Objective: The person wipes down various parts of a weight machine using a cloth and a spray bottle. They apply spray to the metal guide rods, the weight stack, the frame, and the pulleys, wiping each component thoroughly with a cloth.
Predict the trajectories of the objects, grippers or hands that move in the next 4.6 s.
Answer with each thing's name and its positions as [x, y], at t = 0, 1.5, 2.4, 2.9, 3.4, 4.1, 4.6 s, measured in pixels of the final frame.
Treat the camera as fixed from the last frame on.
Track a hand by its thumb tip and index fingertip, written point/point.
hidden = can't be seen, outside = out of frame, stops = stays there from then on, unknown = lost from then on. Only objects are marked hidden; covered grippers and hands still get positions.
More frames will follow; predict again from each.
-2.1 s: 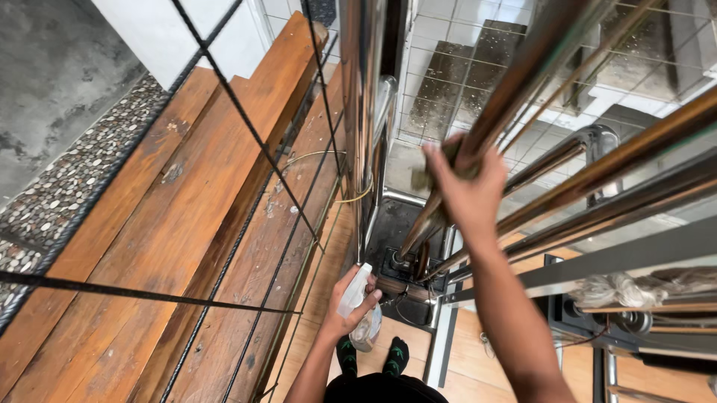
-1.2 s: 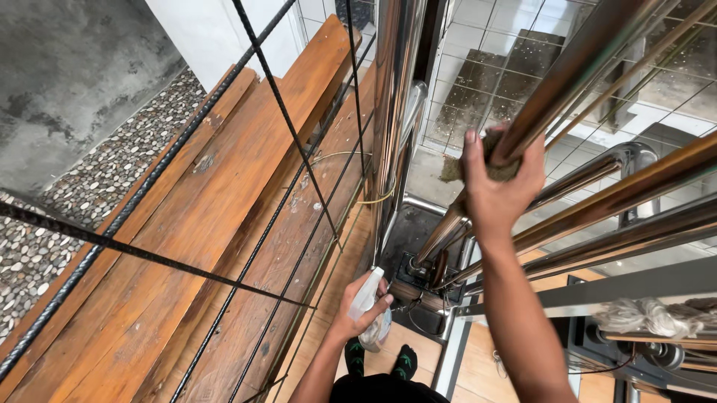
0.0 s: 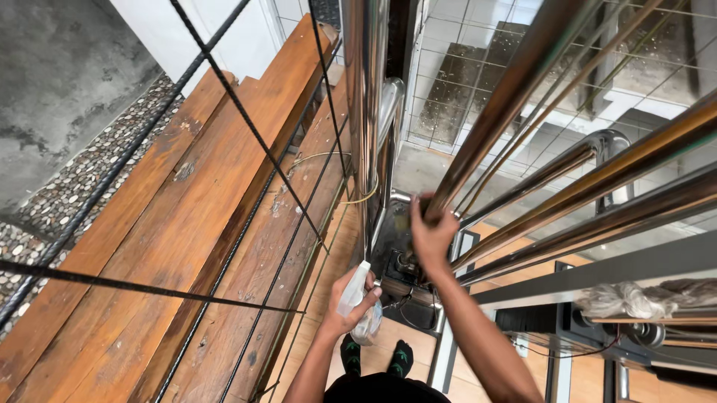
clear spray bottle with white nozzle: [362, 307] [463, 301] [430, 290] [390, 314] stops
olive green cloth: [423, 213] [486, 324] [614, 129] [447, 234] [628, 127] [466, 244] [525, 191]
left hand: [380, 291]/[370, 287] [496, 288]/[484, 284] [458, 271]/[446, 268] [413, 299]/[406, 295] [416, 308]/[408, 302] [406, 307]/[400, 301] [413, 308]/[406, 302]
right hand: [413, 200]/[419, 196] [486, 307]/[496, 296] [643, 154]/outside [435, 226]/[442, 228] [597, 113]/[656, 86] [447, 241]/[459, 244] [505, 165]/[520, 173]

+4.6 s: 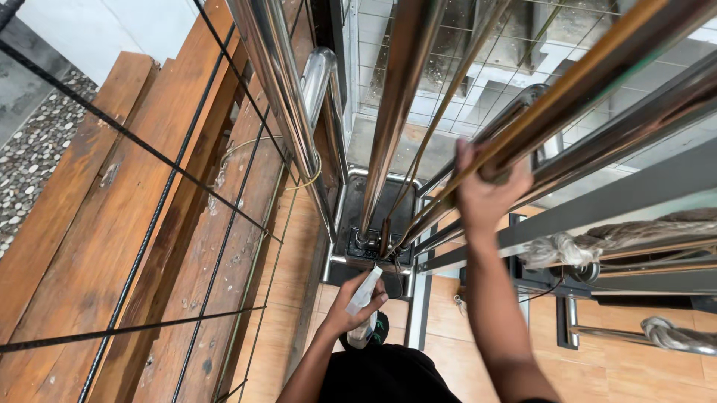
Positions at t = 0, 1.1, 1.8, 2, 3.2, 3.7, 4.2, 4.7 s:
clear spray bottle with white nozzle: [362, 308] [355, 317] [371, 307] [371, 308] [385, 288] [385, 278] [399, 282] [385, 271]
olive green cloth: [484, 170] [417, 225] [423, 221] [425, 213] [437, 220] [484, 180] [443, 225] [423, 230]
left hand: [386, 297]/[379, 292] [381, 306]/[374, 303] [395, 297]/[389, 291] [395, 298]/[388, 292] [406, 277]/[408, 256] [406, 263]/[402, 254] [421, 269]/[415, 263] [406, 259]/[400, 253]
right hand: [462, 144]/[478, 151] [398, 221]/[412, 223] [413, 208]/[426, 204] [416, 202]/[425, 205] [428, 203]/[439, 203] [464, 176]/[481, 163] [430, 213]/[440, 208] [408, 224]/[422, 217]

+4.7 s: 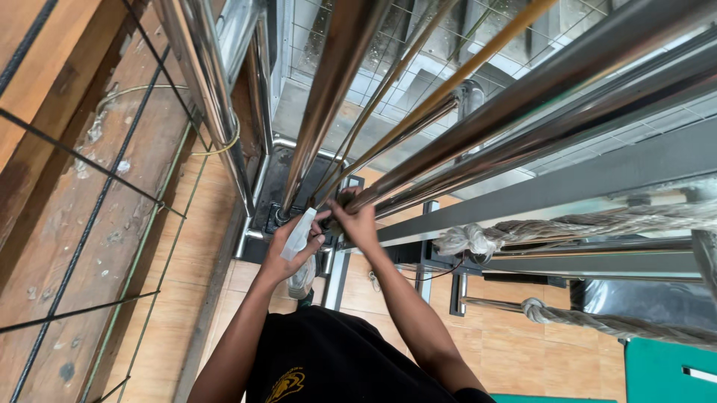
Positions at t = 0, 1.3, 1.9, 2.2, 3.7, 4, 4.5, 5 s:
clear spray bottle with white nozzle: [299, 253] [301, 264] [296, 263] [303, 264] [290, 262] [286, 264] [287, 266] [291, 261]
olive green cloth: [344, 208] [396, 168] [372, 182] [358, 194] [340, 195] [366, 170] [335, 200] [347, 195]
left hand: [322, 240]/[316, 233] [321, 249]/[314, 246] [317, 250]/[315, 241] [322, 249]/[321, 238] [313, 248]/[313, 225] [307, 248]/[303, 243] [308, 251]/[307, 237] [310, 246]/[304, 242]
right hand: [328, 202]/[342, 195] [376, 144]/[398, 141] [353, 178]/[369, 166] [342, 187]/[352, 184] [320, 192]/[335, 182] [348, 165]/[363, 153] [317, 192]/[328, 188] [331, 183]/[343, 181]

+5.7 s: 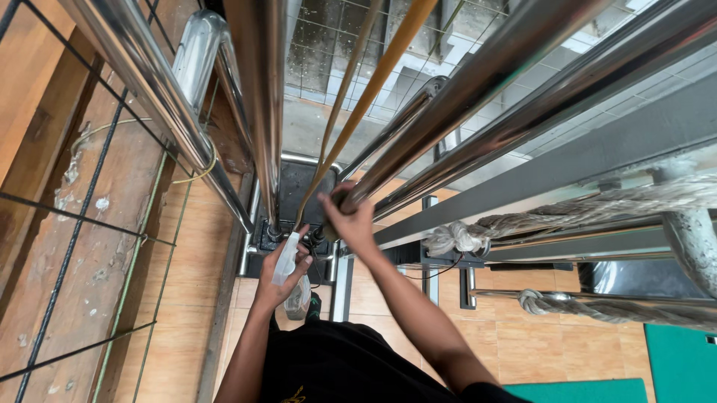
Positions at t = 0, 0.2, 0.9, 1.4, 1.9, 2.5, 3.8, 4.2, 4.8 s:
clear spray bottle with white nozzle: [291, 275] [294, 278] [284, 275] [288, 276] [289, 276] [295, 277] [269, 282] [253, 283] [240, 263]
olive green cloth: [338, 206] [336, 214] [325, 213] [339, 201] [363, 178] [362, 177] [331, 222] [337, 250] [289, 211]
left hand: [309, 259]/[304, 255] [312, 262]/[309, 237] [305, 259]/[300, 234] [307, 258]/[304, 231] [310, 257]/[307, 248] [318, 266]/[316, 258] [295, 272]/[288, 265] [279, 268]/[271, 263] [268, 244]/[252, 244]
right hand: [318, 199]/[332, 194] [316, 206]/[330, 204] [307, 211]/[320, 204] [324, 190]/[335, 186] [349, 172]/[367, 160] [344, 167]/[360, 150] [317, 215]/[328, 214] [336, 249]/[335, 241] [285, 221]/[306, 184]

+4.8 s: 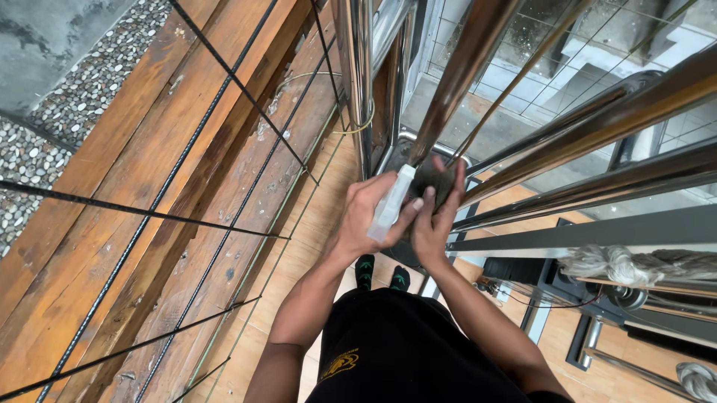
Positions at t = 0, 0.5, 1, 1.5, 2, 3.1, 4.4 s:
clear spray bottle with white nozzle: [388, 213] [370, 268] [388, 261] [379, 262] [380, 254] [373, 251] [373, 246]
olive green cloth: [435, 181] [446, 161] [482, 119] [442, 175] [426, 192] [493, 85] [432, 163]
left hand: [418, 204]/[403, 199] [399, 266]/[390, 259] [415, 261]/[408, 255] [408, 259]/[399, 252] [407, 253]/[398, 247] [401, 245]/[395, 240] [398, 241]/[396, 231]
right hand: [427, 189]/[461, 161] [444, 160]/[484, 142] [460, 117]/[582, 127] [416, 150]/[476, 129] [406, 172]/[441, 150] [444, 86]/[506, 37] [410, 132]/[434, 127]

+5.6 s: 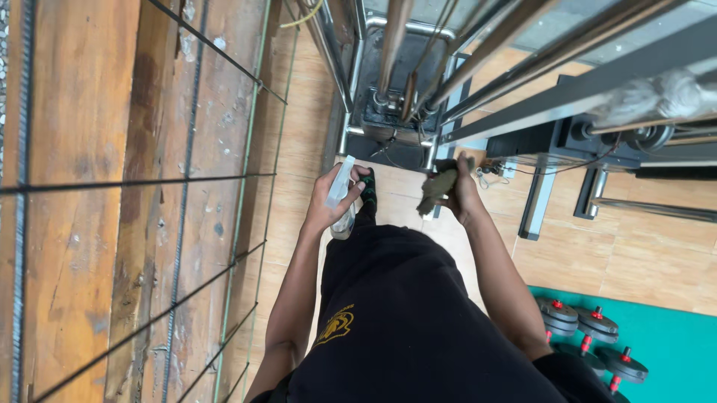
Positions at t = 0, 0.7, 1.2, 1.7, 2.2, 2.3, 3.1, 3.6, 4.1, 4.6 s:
clear spray bottle with white nozzle: [342, 198] [398, 211] [403, 201] [394, 207] [387, 206] [387, 206] [386, 215] [381, 213] [382, 204] [382, 190]
olive green cloth: [439, 187] [471, 213] [438, 145] [425, 147] [438, 140] [433, 143] [405, 166] [410, 158] [443, 172] [431, 174]
left hand: [363, 185]/[355, 179] [419, 201]/[415, 197] [414, 202]/[411, 197] [405, 207]/[403, 205] [398, 206]/[395, 204] [398, 206]/[395, 205] [396, 214]/[393, 212] [391, 211]/[388, 210] [392, 202]/[390, 200] [393, 186]/[389, 187]
right hand: [462, 154]/[432, 161] [484, 194]/[487, 188] [442, 147]/[454, 131] [418, 147]/[420, 140] [417, 145]/[418, 137] [415, 146]/[416, 139] [403, 175]/[394, 165] [403, 161]/[402, 154] [433, 176]/[434, 165] [432, 174]/[446, 169]

